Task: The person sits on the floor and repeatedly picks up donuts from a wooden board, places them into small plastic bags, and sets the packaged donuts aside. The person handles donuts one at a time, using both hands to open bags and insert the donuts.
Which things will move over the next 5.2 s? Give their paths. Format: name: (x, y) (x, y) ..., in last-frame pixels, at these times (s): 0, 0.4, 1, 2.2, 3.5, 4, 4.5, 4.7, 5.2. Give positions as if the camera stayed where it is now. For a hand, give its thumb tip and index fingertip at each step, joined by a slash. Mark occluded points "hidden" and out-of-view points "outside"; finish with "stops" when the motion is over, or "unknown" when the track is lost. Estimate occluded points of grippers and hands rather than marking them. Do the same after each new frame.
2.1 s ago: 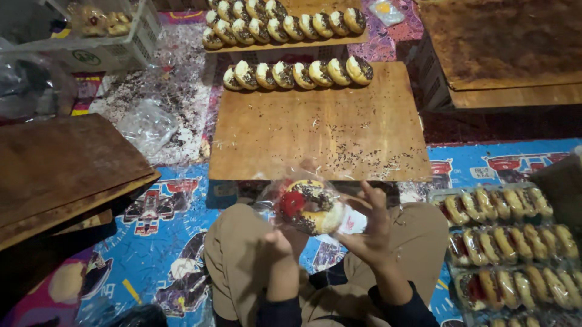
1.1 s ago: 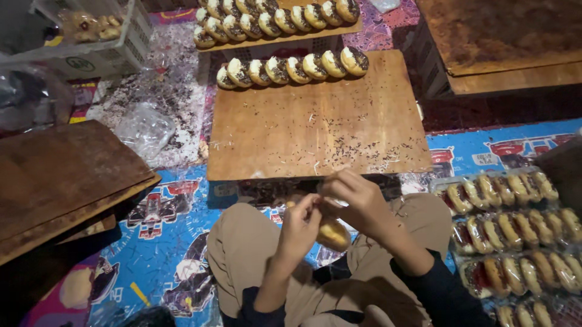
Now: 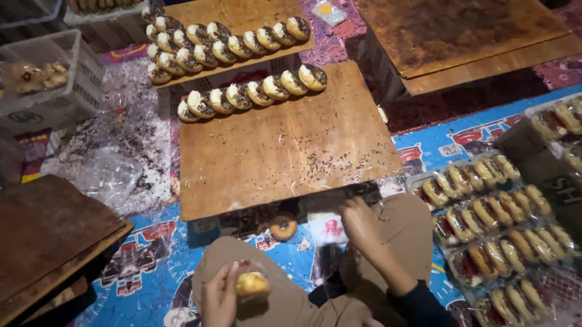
chocolate sprinkle and cream donut: (252, 283) (298, 293) (294, 295) (284, 275) (286, 221) (282, 230) stops
chocolate sprinkle and cream donut: (313, 77) (313, 77) (313, 77) (313, 77) (313, 77) (313, 77) (310, 77) (328, 95) (317, 185)
clear plastic bag with red logo: (251, 279) (299, 290) (294, 292) (284, 272) (286, 221) (282, 230) stops
clear plastic bag with red logo: (328, 228) (328, 228) (328, 228) (328, 228) (326, 232) (358, 194) (228, 232) (216, 260) (247, 217)
left hand: (238, 266)/(249, 263) (284, 271)/(287, 267) (278, 274)/(281, 275) (257, 258)/(271, 256) (289, 226)/(278, 216) (361, 228)/(363, 216) (208, 236)/(217, 224) (205, 266)/(214, 253) (226, 223)/(239, 211)
right hand: (336, 216)/(331, 201) (291, 273)/(280, 259) (290, 274)/(280, 263) (294, 252)/(282, 243) (333, 217)/(333, 214) (341, 208)/(340, 183) (307, 88)/(313, 78) (334, 112)/(330, 99) (311, 204)/(331, 164)

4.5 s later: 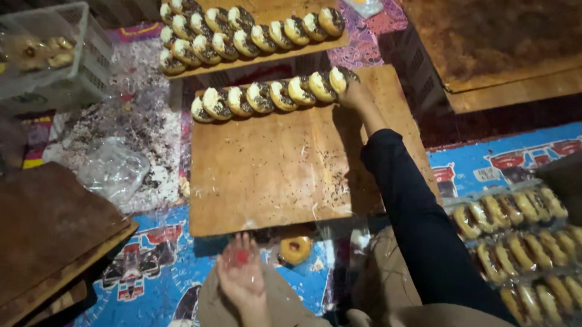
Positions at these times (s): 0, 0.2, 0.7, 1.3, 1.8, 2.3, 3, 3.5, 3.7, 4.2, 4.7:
chocolate sprinkle and cream donut: (344, 82) (365, 107) (353, 230) (308, 326) outside outside outside outside outside outside (244, 284)
clear plastic bag with red logo: (241, 261) (226, 288) (263, 247) (296, 306) outside outside outside (279, 323) outside outside (244, 283)
left hand: (218, 260)/(228, 247) (213, 290)/(224, 276) (239, 248)/(254, 234) (260, 295)/(261, 245) (308, 307)/(300, 257) (336, 319)/(336, 314) outside/(317, 319) outside/(247, 311) (255, 324)/(244, 300) (240, 305)/(253, 305) (221, 297)/(220, 296)
right hand: (337, 92)/(345, 80) (367, 124)/(363, 108) (340, 243)/(367, 197) outside/(335, 270) outside outside outside/(334, 325) outside/(306, 275) outside/(295, 270) (303, 315)/(294, 295) (272, 271)/(277, 276)

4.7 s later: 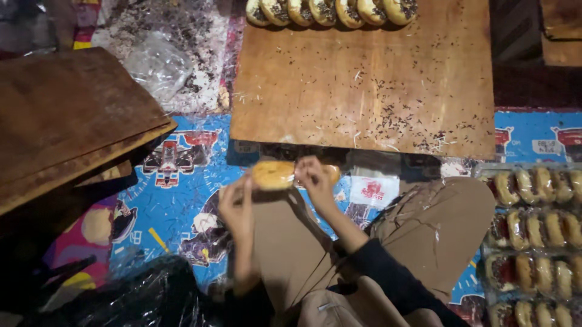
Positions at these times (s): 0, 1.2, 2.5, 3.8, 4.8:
chocolate sprinkle and cream donut: (274, 175) (323, 171) stops
chocolate sprinkle and cream donut: (399, 8) (399, 8) (389, 132) (389, 264) (299, 224)
clear plastic bag with red logo: (274, 175) (323, 171) stops
clear plastic bag with red logo: (373, 190) (407, 183) (293, 145) (379, 247) (294, 213)
left hand: (249, 185)/(248, 185) (401, 182)/(403, 174) (264, 142)/(288, 131) (354, 208)/(353, 204) (309, 212)/(311, 201)
right hand: (299, 176)/(301, 183) (393, 204)/(390, 192) (387, 153)/(402, 132) (365, 220)/(364, 205) (316, 218)/(319, 204)

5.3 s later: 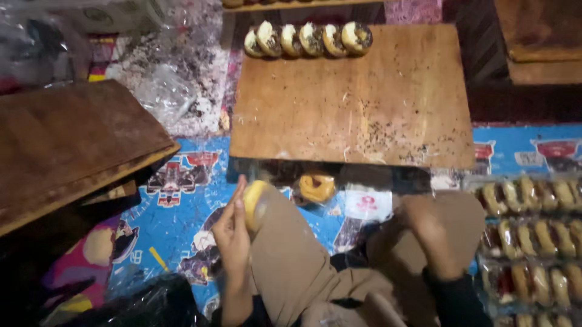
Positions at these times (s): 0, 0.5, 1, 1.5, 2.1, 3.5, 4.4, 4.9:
chocolate sprinkle and cream donut: (316, 187) (316, 187) (316, 187) hidden hidden (362, 242) hidden hidden
chocolate sprinkle and cream donut: (256, 205) (297, 222) (277, 200) (311, 189) (321, 187) (363, 257) hidden hidden
clear plastic bag with red logo: (316, 187) (316, 187) (316, 187) hidden hidden (362, 242) hidden hidden
clear plastic bag with red logo: (256, 202) (297, 220) (278, 200) (311, 189) (321, 187) (363, 257) hidden hidden
left hand: (239, 199)/(243, 183) (271, 204)/(288, 198) (257, 206)/(255, 206) (294, 201)/(288, 204) (321, 178)/(321, 176) (371, 269)/(338, 204) (302, 191)/(296, 173) (214, 224)/(223, 205)
right hand: (395, 203)/(392, 191) (305, 216)/(307, 192) (307, 194)/(303, 196) (318, 197)/(329, 191) (323, 187)/(326, 182) (367, 268)/(360, 226) (581, 300)/outside (456, 221)/(459, 214)

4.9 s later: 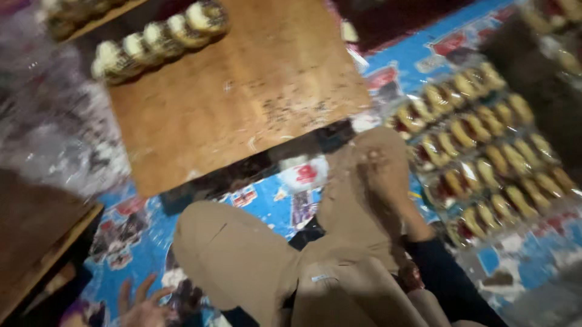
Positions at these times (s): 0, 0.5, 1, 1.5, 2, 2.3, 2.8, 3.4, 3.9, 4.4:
chocolate sprinkle and cream donut: (207, 18) (207, 18) (207, 18) (207, 18) (207, 18) (207, 18) (254, 74) (246, 122) (249, 211) (251, 224)
clear plastic bag with red logo: (305, 174) (305, 174) (296, 182) (289, 158) (185, 134) (156, 197) (176, 247) (211, 209) (213, 207) (202, 222)
left hand: (133, 295)/(136, 268) (205, 268)/(194, 255) (284, 229)/(271, 216) (305, 179)/(306, 161) (184, 168)/(154, 149) (149, 198)/(145, 192) (161, 252)/(161, 238) (192, 212)/(199, 199) (204, 212)/(204, 196) (192, 230)/(187, 205)
right hand: (371, 165)/(372, 157) (296, 171)/(297, 163) (294, 173)/(297, 170) (305, 174)/(298, 163) (212, 171)/(192, 153) (198, 68)/(198, 46) (266, 101)/(254, 64) (246, 136)/(265, 89) (255, 229)/(282, 175) (260, 240)/(275, 173)

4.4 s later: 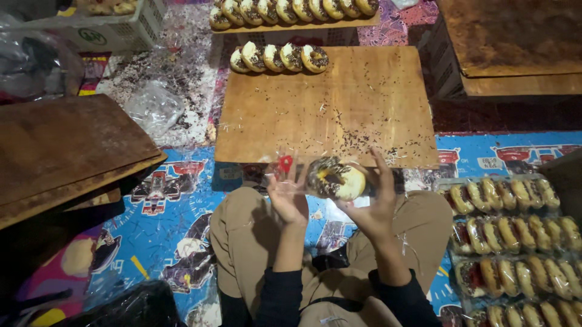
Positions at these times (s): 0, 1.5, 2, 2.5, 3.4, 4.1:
chocolate sprinkle and cream donut: (336, 180) (324, 208) (345, 239) (268, 214) (265, 228) (293, 231)
clear plastic bag with red logo: (289, 171) (323, 207) (344, 232) (266, 210) (262, 229) (293, 229)
left hand: (272, 178)/(277, 159) (300, 188)/(299, 173) (335, 211)/(339, 211) (258, 204)/(268, 200) (249, 223)/(256, 217) (271, 212)/(276, 211)
right hand: (334, 198)/(372, 150) (334, 213)/(328, 206) (341, 208)/(336, 194) (371, 198)/(373, 190) (369, 209)/(369, 182) (302, 219)/(299, 199)

